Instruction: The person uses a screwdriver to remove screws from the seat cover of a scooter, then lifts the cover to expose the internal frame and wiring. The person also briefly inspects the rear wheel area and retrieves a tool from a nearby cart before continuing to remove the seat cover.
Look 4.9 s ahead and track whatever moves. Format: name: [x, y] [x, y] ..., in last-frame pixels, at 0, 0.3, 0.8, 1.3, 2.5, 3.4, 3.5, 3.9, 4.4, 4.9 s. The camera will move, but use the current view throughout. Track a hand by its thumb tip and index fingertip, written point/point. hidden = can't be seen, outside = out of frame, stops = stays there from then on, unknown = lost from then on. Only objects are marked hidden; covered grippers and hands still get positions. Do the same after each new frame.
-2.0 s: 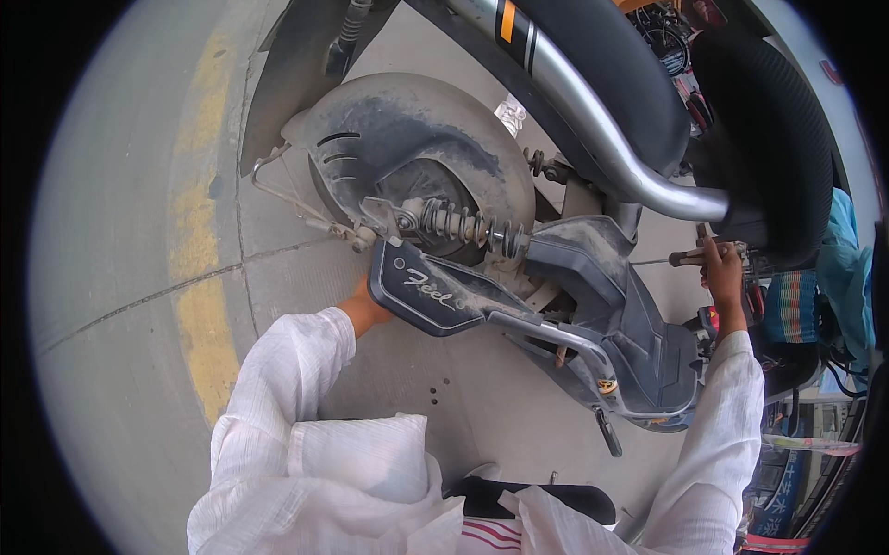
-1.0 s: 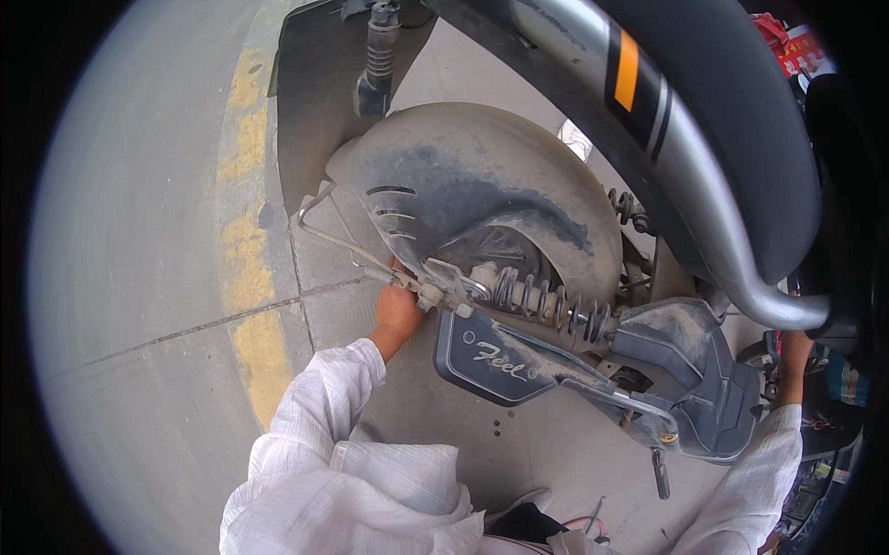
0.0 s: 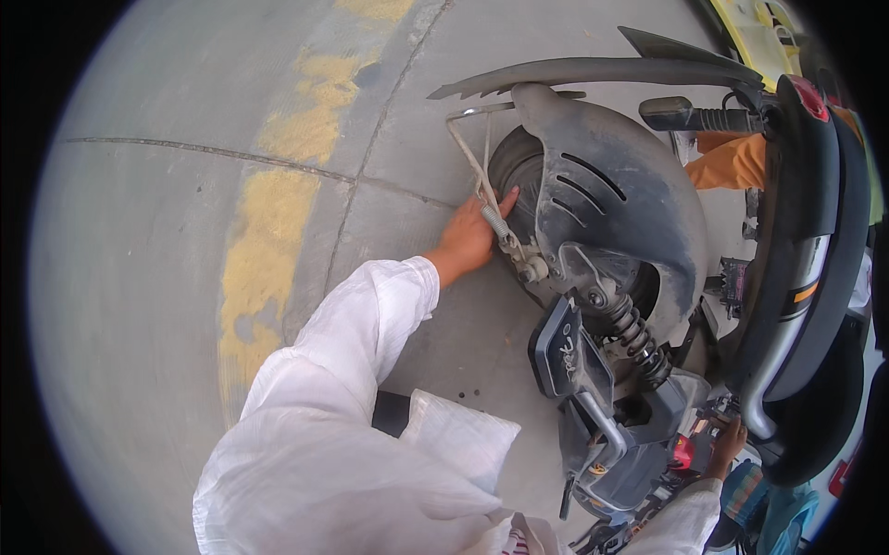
left hand: [491, 235]/[519, 192] [485, 253]/[513, 211] [508, 282]/[514, 249] [524, 306]/[531, 278] [521, 322]/[536, 296] [607, 299]/[609, 237] [623, 297]/[617, 232] [651, 304]/[629, 245] [647, 311]/[630, 249] [640, 292]/[625, 240]

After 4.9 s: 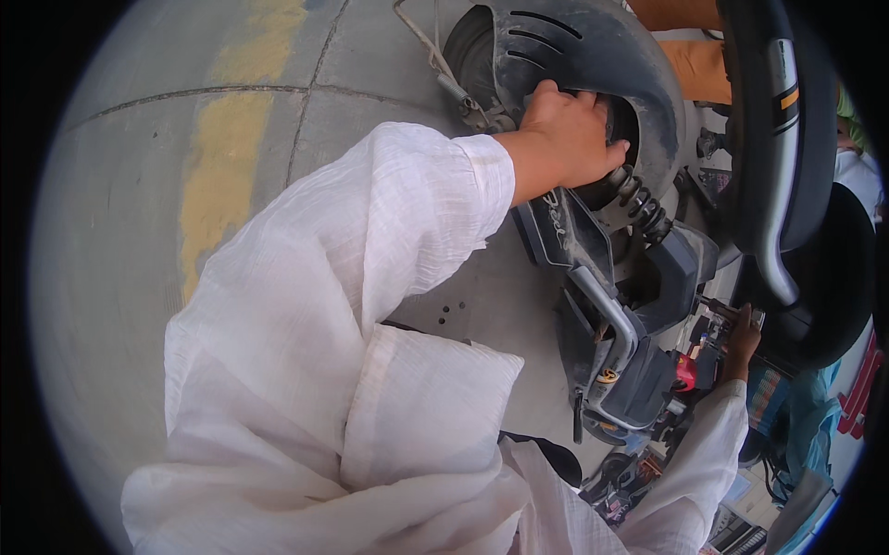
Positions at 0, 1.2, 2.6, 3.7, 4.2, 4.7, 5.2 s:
left hand: [616, 146]/[590, 101] [474, 45]/[472, 35] [458, 14]/[478, 34] [436, 34]/[449, 19] [468, 65]/[496, 52] [461, 125]/[475, 84] [473, 174]/[482, 138]

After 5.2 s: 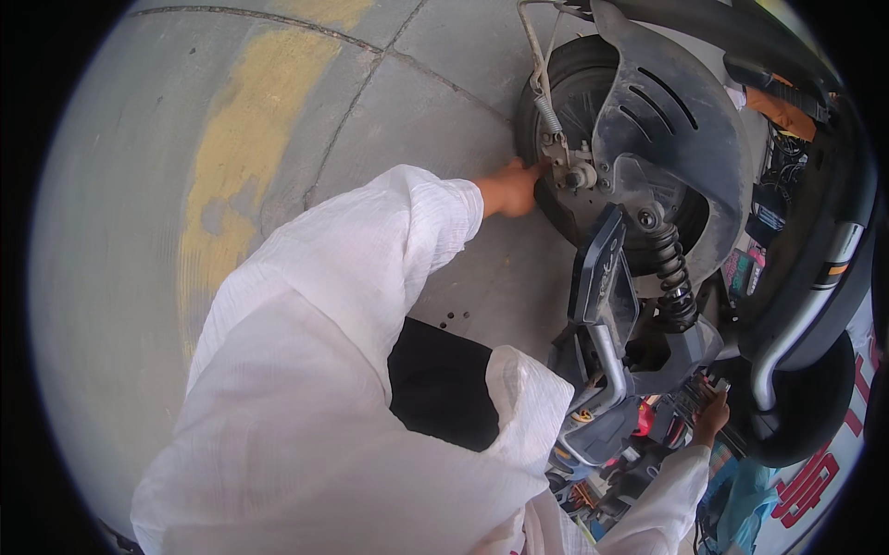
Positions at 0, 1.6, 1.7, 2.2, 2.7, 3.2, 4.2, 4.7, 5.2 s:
left hand: [524, 193]/[542, 159] [571, 201]/[587, 224] [570, 199]/[587, 222] [571, 214]/[587, 225] [584, 245]/[590, 247] [483, 166]/[487, 152] [684, 370]/[697, 366] stops
right hand: [726, 386]/[712, 392] [712, 388]/[706, 394] [711, 390]/[705, 395] [721, 386]/[706, 395] [726, 383]/[711, 392] [724, 376]/[718, 380] [727, 372]/[725, 365] [719, 375]/[717, 368] [720, 377]/[719, 369]

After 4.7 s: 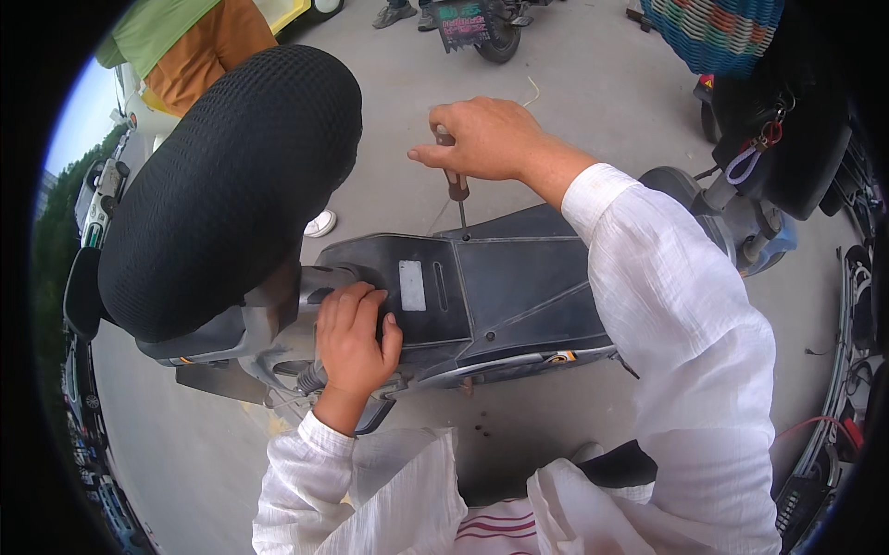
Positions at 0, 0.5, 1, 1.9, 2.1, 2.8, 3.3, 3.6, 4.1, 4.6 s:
brown-handled screwdriver: [457, 185] [457, 183] [452, 185] [691, 350] [537, 447] [514, 427] [529, 423] [536, 421] [735, 305] [725, 267]
left hand: [388, 319]/[381, 297] [388, 316]/[383, 298] [387, 316]/[383, 302] [427, 281]/[420, 252] [476, 219]/[457, 219] [481, 192]/[456, 224] [486, 196]/[455, 218] [474, 185]/[455, 226] [289, 320]/[346, 307] [258, 365]/[282, 342]
right hand: [441, 153]/[451, 143] [438, 157]/[449, 141] [444, 156]/[447, 138] [729, 266]/[717, 279] [526, 371]/[519, 364] [489, 372]/[477, 368] [491, 375]/[480, 369] [499, 367]/[490, 365] [819, 273]/[797, 296] [783, 212]/[767, 236]

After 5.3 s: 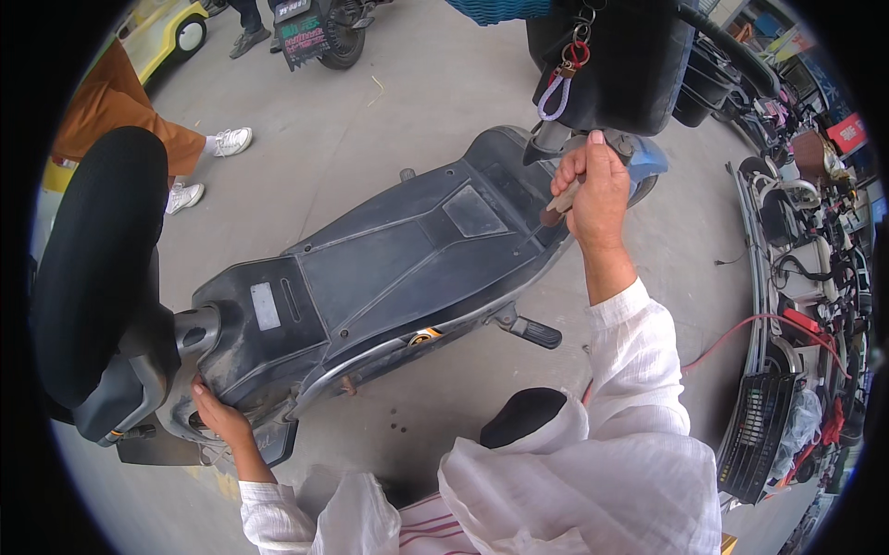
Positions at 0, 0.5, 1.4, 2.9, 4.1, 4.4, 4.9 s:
brown-handled screwdriver: [554, 212] [554, 211] [536, 211] [544, 198] stops
right hand: [600, 132]/[582, 166] [591, 132]/[577, 166] [537, 145]/[539, 179] [562, 174]/[560, 158] [544, 169]/[552, 167] [545, 172]/[553, 160] [556, 172]/[557, 155]

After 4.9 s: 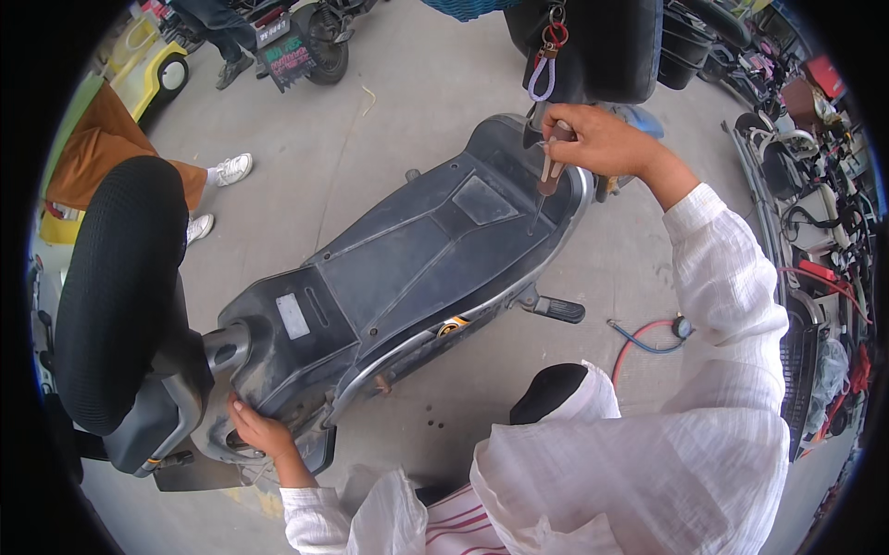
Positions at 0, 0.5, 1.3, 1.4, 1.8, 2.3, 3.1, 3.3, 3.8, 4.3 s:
left hand: [236, 402]/[234, 390] [236, 402]/[235, 389] [237, 402]/[235, 390] [236, 402]/[235, 390] [237, 402]/[235, 390] [238, 401]/[234, 391] [274, 333]/[261, 318] [272, 332]/[261, 320] stops

